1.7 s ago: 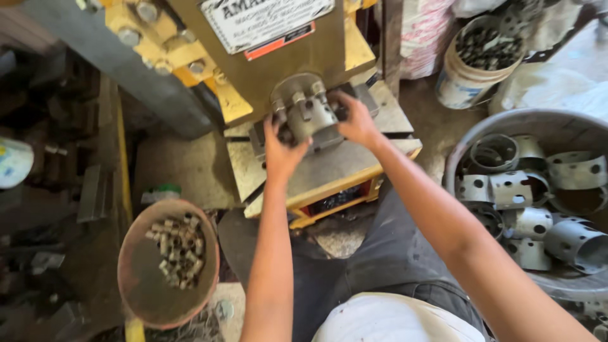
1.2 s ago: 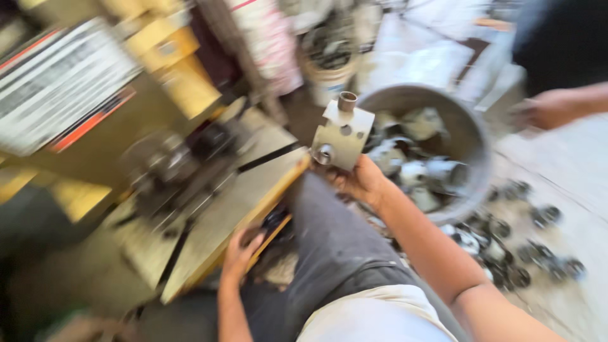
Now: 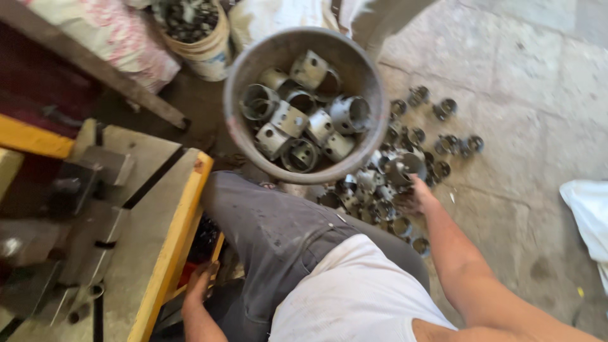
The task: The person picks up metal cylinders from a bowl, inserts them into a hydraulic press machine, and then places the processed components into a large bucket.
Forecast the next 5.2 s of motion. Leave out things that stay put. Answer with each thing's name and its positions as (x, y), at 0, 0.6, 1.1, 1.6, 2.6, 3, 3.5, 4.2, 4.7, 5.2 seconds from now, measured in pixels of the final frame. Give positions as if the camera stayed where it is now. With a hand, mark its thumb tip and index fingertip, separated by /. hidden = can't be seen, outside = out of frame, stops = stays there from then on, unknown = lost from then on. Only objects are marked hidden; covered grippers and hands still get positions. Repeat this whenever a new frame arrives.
perforated steel sleeve: (350, 114) (331, 111) (203, 284) (164, 334) (110, 301) (11, 281) (19, 267) (26, 260) (22, 262) (22, 265)
left hand: (218, 258)/(216, 258) (215, 262)/(203, 258) (217, 277)/(175, 259) outside outside outside outside outside (4, 274)/(1, 283) (40, 275)/outside
right hand: (410, 170)/(398, 188) (320, 116)/(339, 90) (210, 236)/(200, 245) (198, 305)/(171, 278) (152, 277)/(115, 251) (49, 257)/(8, 232) (37, 259)/outside (28, 255)/outside (26, 251)/outside (25, 253)/outside

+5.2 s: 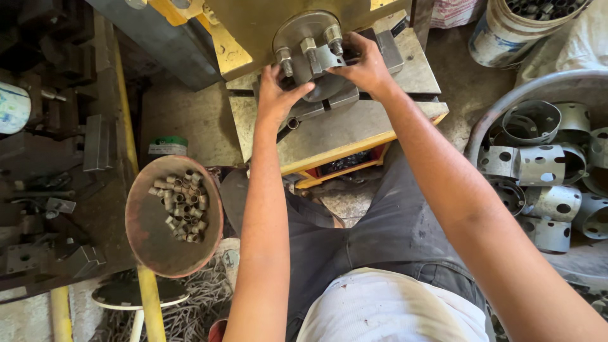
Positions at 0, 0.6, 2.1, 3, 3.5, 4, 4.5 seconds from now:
perforated steel sleeve: (319, 73) (319, 72) (338, 96) (323, 71) stops
left hand: (312, 87)/(275, 59) (310, 85)/(281, 65) (200, 203)/(180, 206) (304, 58)/(295, 61) (306, 55)/(291, 56) (308, 56)/(293, 58) (300, 52)/(293, 54)
right hand: (329, 69)/(334, 42) (328, 71)/(336, 47) (349, 116)/(359, 73) (334, 77)/(339, 36) (335, 75)/(339, 40) (336, 72)/(344, 44) (336, 76)/(344, 37)

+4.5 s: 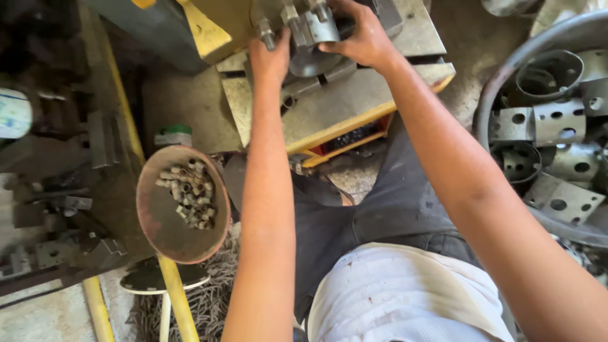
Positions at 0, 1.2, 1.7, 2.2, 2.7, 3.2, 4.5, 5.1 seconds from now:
perforated steel sleeve: (314, 45) (320, 44) (330, 38) (327, 39) (313, 42) (315, 48) (316, 43) (312, 42)
small metal bushing: hidden (247, 116) (259, 115) stops
small metal bushing: hidden hidden hidden hidden (228, 135) hidden hidden (284, 60)
left hand: (284, 28)/(279, 32) (272, 110)/(246, 104) (230, 194)/(213, 186) (235, 189)/(223, 188) (235, 137)/(227, 127) (291, 34)/(282, 55) (293, 27)/(286, 31) (305, 68)/(264, 36)
right hand: (322, 49)/(326, 4) (333, 48)/(337, 10) (347, 38)/(350, 5) (346, 38)/(350, 13) (325, 48)/(327, 14) (325, 57)/(327, 11) (323, 44)/(326, 9) (323, 41)/(330, 10)

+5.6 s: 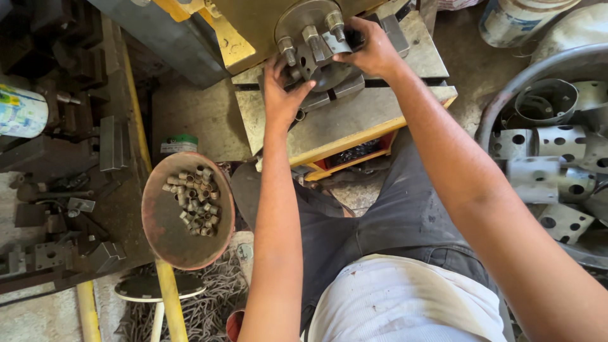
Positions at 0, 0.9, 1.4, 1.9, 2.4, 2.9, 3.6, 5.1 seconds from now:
perforated steel sleeve: (323, 61) (324, 61) (328, 65) (326, 154) (335, 152) (355, 182) (329, 88) (326, 69)
small metal bushing: hidden hidden hidden hidden (305, 168) (311, 186) hidden hidden
small metal bushing: (295, 73) hidden hidden (297, 151) (313, 141) (347, 137) hidden hidden
small metal bushing: hidden hidden hidden hidden hidden (213, 208) (290, 121) hidden
left hand: (313, 84)/(279, 51) (312, 83)/(282, 55) (319, 100)/(285, 63) (227, 188)/(213, 182) (226, 215)/(210, 211) (222, 196)/(204, 197) (301, 130)/(286, 112) (306, 56)/(296, 58)
right hand: (335, 59)/(342, 28) (335, 61)/(345, 37) (342, 81)/(348, 28) (341, 170)/(341, 129) (343, 175)/(352, 131) (365, 165)/(379, 192) (345, 104)/(353, 58) (333, 71)/(339, 31)

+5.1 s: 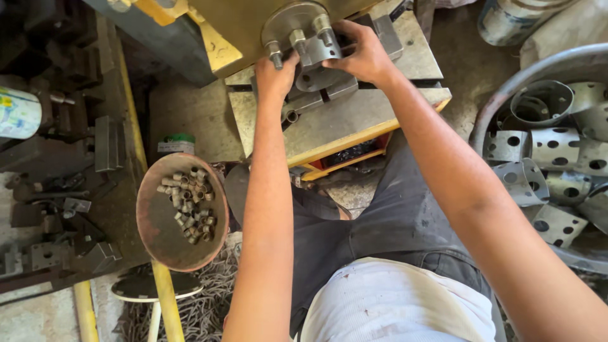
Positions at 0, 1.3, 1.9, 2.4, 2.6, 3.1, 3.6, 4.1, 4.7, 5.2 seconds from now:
perforated steel sleeve: (318, 65) (317, 59) (313, 59) (314, 61) (314, 63) (316, 62) (322, 124) (344, 148) (353, 108) (332, 82)
small metal bushing: hidden hidden hidden hidden hidden hidden (290, 123) (314, 141) (324, 94) hidden
small metal bushing: hidden hidden hidden hidden hidden hidden hidden hidden (247, 169) (286, 91)
left hand: (297, 50)/(287, 53) (301, 46)/(290, 59) (305, 78)/(273, 48) (303, 77)/(273, 52) (303, 78)/(273, 55) (305, 79)/(276, 51) (288, 164)/(268, 123) (234, 221)/(228, 214) (260, 169)/(248, 158) (296, 95)/(284, 83)
right hand: (325, 66)/(331, 25) (325, 60)/(327, 29) (325, 58)/(327, 27) (326, 58)/(326, 30) (326, 58)/(326, 32) (328, 62)/(330, 29) (341, 145)/(344, 101) (357, 167)/(366, 125) (363, 131)/(375, 93) (339, 99)/(345, 55)

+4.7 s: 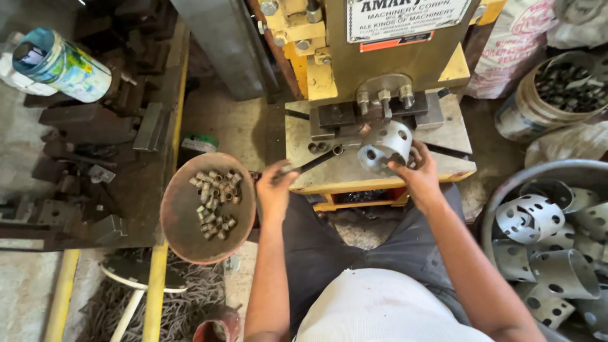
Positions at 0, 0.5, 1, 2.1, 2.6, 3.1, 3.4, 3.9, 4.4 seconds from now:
perforated steel sleeve: (386, 146) (372, 123) (367, 115) (364, 115) (365, 116) stops
small metal bushing: (283, 172) (338, 118) hidden hidden hidden hidden hidden hidden hidden
left hand: (294, 175)/(286, 163) (346, 124)/(337, 112) (356, 103)/(343, 100) (352, 107)/(341, 104) (354, 108)/(343, 107) (359, 112)/(349, 107) (357, 127)/(346, 105) (355, 126)/(345, 112) (355, 128)/(342, 116)
right hand: (391, 165)/(405, 140) (375, 136)/(387, 106) (373, 125)/(381, 100) (372, 117)/(382, 99) (373, 116)/(379, 100) (373, 115)/(380, 101) (373, 116)/(380, 101) (373, 117)/(381, 106) (374, 119)/(382, 107)

